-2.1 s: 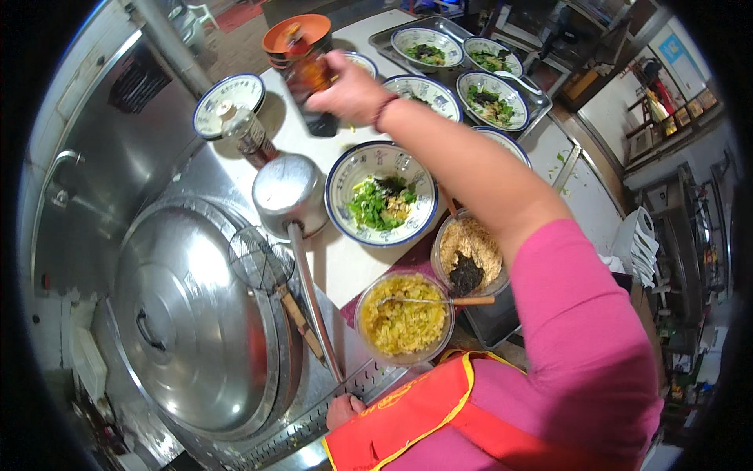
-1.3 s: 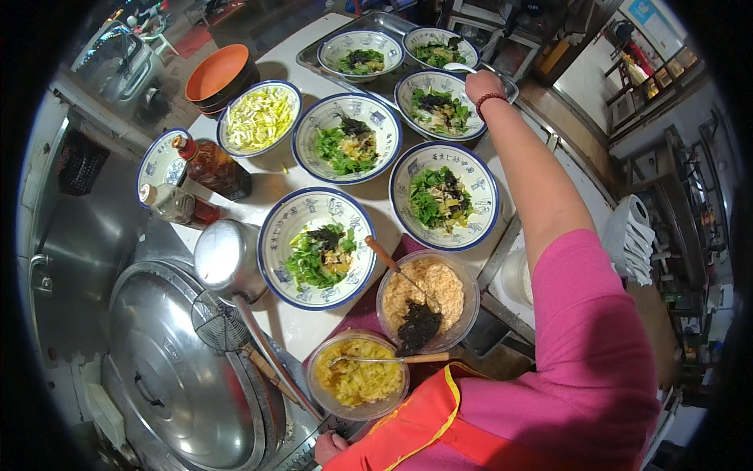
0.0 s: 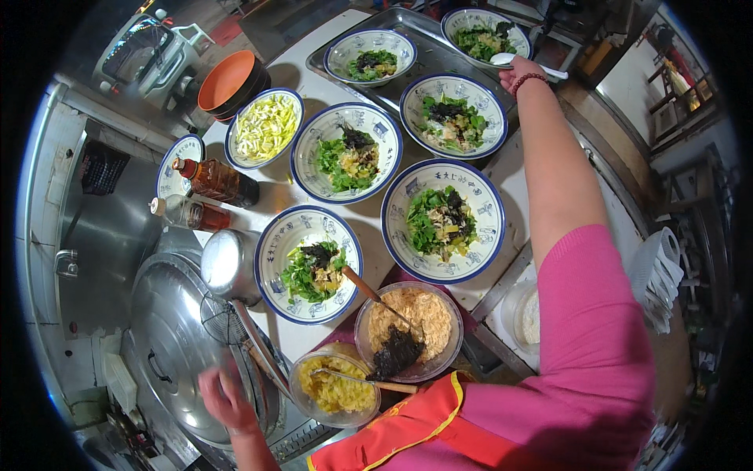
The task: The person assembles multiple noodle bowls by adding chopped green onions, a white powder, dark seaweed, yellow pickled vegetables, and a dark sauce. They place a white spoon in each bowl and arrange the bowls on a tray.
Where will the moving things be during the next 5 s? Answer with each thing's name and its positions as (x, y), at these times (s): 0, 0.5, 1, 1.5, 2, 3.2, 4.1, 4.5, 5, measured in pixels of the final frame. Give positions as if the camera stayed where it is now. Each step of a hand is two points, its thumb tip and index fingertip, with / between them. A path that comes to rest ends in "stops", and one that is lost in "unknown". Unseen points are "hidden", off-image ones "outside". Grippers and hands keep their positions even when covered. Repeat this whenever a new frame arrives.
blue-rimmed bowl of greens: (485, 39) (466, 53) (407, 84) (344, 153) stops
white soup spoon: (515, 62) (527, 74) (476, 83) (394, 129) hidden (407, 138) stops
blue-rimmed bowl of greens: (346, 153) (347, 152) (264, 143) (252, 171) (358, 108) (498, 72) stops
blue-rimmed bowl of greens: (453, 117) (453, 117) (453, 117) (453, 117) (453, 117) (453, 117) (453, 117) (493, 137) (512, 148)
left hand: (221, 377)/(222, 374) (307, 159)/(304, 168) (217, 184)/(222, 178) (205, 220)/(209, 210) (300, 148)/(306, 149) (280, 307)/(274, 286) (289, 245)/(282, 224) (322, 196)/(306, 173) (329, 201)/(308, 185)
right hand: (515, 62)/(508, 65) (517, 73)/(513, 76) (463, 88)/(458, 90) (385, 144)/(384, 149) (455, 80)/(432, 101) (514, 127)/(516, 125) (542, 164)/(545, 153) (529, 158)/(522, 160) (548, 166)/(549, 163)

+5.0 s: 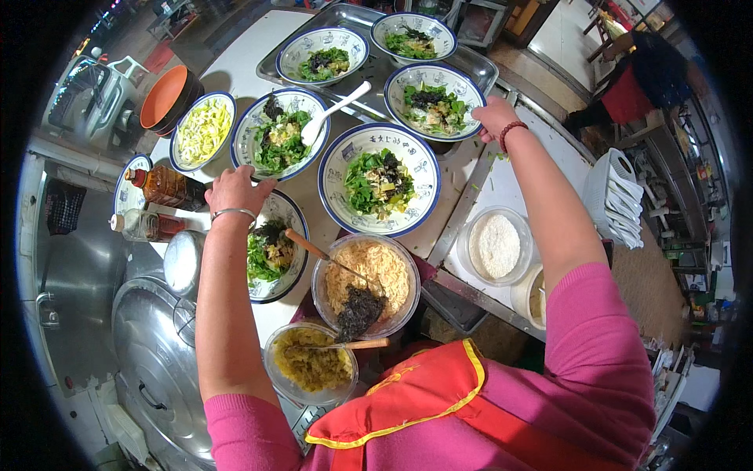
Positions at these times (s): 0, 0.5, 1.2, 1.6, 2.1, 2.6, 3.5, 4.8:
bunch of white spoons: hidden hidden hidden hidden (619, 188) (609, 178) (478, 111) (447, 49)
left hand: (270, 185)/(250, 175) (259, 179)/(238, 168) (239, 322)/(220, 304) (235, 383)/(217, 372) (272, 406)/(262, 402) (280, 414)/(268, 408) (313, 420)/(303, 414) (317, 416)/(306, 411)
right hand: (475, 113)/(477, 111) (459, 131)/(473, 138) (443, 144)/(441, 134) (490, 141)/(491, 144) (626, 187)/(624, 181) (622, 189)/(620, 188) (475, 132)/(473, 127) (445, 58)/(447, 57)

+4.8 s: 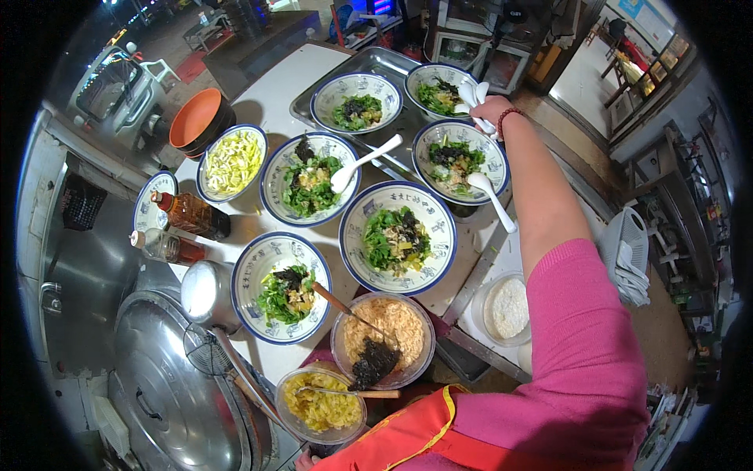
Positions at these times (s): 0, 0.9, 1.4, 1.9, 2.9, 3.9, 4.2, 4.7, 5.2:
blue-rimmed bowl of greens: (309, 178) (309, 178) (309, 178) (309, 178) (309, 178) (309, 178) (309, 178) (309, 178) (297, 169)
bunch of white spoons: (476, 104) (386, 94) (451, 215) (407, 206) hidden hidden hidden hidden hidden
bowl of chopped yellow-green onions: (232, 162) (232, 162) (232, 162) (232, 162) (232, 162) (237, 161) (236, 160) (208, 96) (191, 120)
left hand: (315, 448)/(304, 442) (318, 457)/(309, 452) (315, 447)/(306, 443) (317, 450)/(308, 444) (320, 450)/(313, 445) (328, 451)/(319, 447) stops
right hand: (473, 114)/(475, 112) (404, 101)/(402, 97) (479, 228)/(477, 224) (423, 233)/(431, 233) (336, 207)/(336, 205) (255, 184)/(255, 185) (256, 172)/(253, 171) (234, 105)/(233, 107) (210, 122)/(216, 125)

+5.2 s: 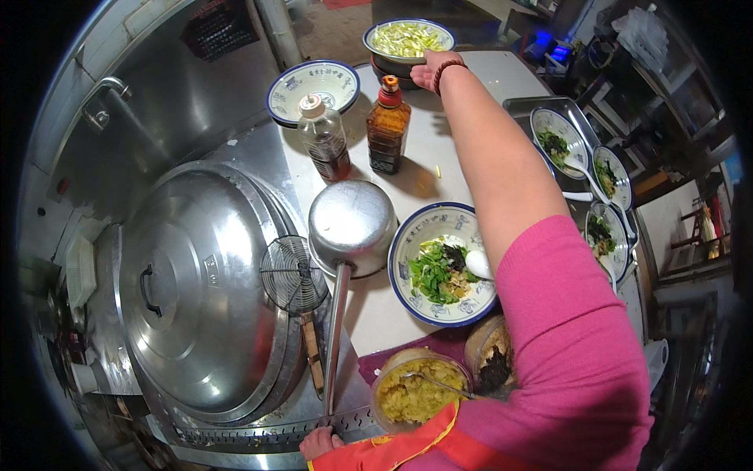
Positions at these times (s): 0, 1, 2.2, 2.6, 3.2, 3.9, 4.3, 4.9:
blue-rimmed bowl of greens: (501, 161) (490, 134) (489, 133) (489, 133) (489, 133) (489, 133) hidden hidden
white soup spoon: (575, 195) (544, 163) (529, 150) (529, 150) (529, 150) (529, 150) hidden hidden
large steel pot lid: (200, 290) (200, 290) (200, 290) (200, 290) (200, 290) (204, 291) (172, 307) (180, 311)
left hand: (336, 435)/(329, 427) (334, 434)/(326, 425) (327, 430)/(322, 421) (328, 429)/(325, 425) (330, 428)/(330, 425) (165, 279)/(158, 274) (123, 308)/(118, 296) (130, 315)/(124, 303)
right hand: (425, 57)/(424, 63) (491, 170)/(491, 169) (561, 166)/(557, 165) (563, 174)/(563, 175) (472, 409)/(475, 404) (333, 420)/(345, 423) stops

